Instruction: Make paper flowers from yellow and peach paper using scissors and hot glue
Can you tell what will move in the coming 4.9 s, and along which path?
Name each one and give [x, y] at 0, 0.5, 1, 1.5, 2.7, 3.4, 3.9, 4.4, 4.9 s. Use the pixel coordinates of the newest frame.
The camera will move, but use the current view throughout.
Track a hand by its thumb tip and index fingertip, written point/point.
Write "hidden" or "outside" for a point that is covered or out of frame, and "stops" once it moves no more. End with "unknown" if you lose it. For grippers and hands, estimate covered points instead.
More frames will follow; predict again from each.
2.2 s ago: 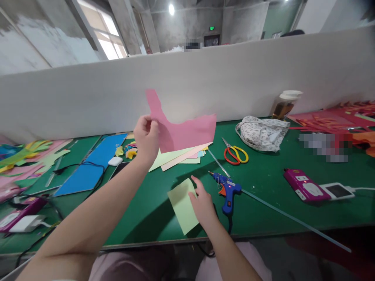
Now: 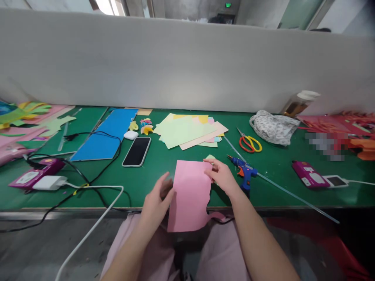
pink paper sheet with cut-out edge: [190, 195] [188, 203] [186, 204] [187, 205] [184, 205] [183, 208] [182, 208] [184, 208] [182, 174]
left hand: [176, 188]/[172, 174] [183, 175]/[187, 170] [182, 172]/[185, 166] [182, 170]/[184, 168] [182, 174]/[184, 171] [181, 175]/[185, 173] [183, 173]/[185, 173] [181, 176]/[185, 172] [173, 160]/[171, 149]
right hand: [205, 170]/[202, 162] [193, 164]/[191, 165] [188, 163]/[188, 166] [188, 165]/[188, 168] [188, 170]/[189, 172] [186, 183]/[185, 187] [184, 194]/[185, 199] [191, 184]/[187, 176] [209, 156]/[208, 159]

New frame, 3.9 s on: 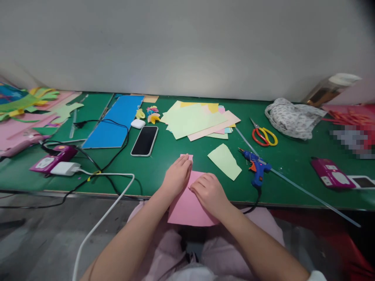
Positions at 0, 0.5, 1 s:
pink paper sheet with cut-out edge: [190, 200] [192, 199] [191, 167]
left hand: [191, 165]/[193, 165] [189, 168]/[193, 164] [181, 152]/[179, 140]
right hand: [192, 186]/[193, 191] [200, 177]/[195, 169] [221, 150]/[218, 152]

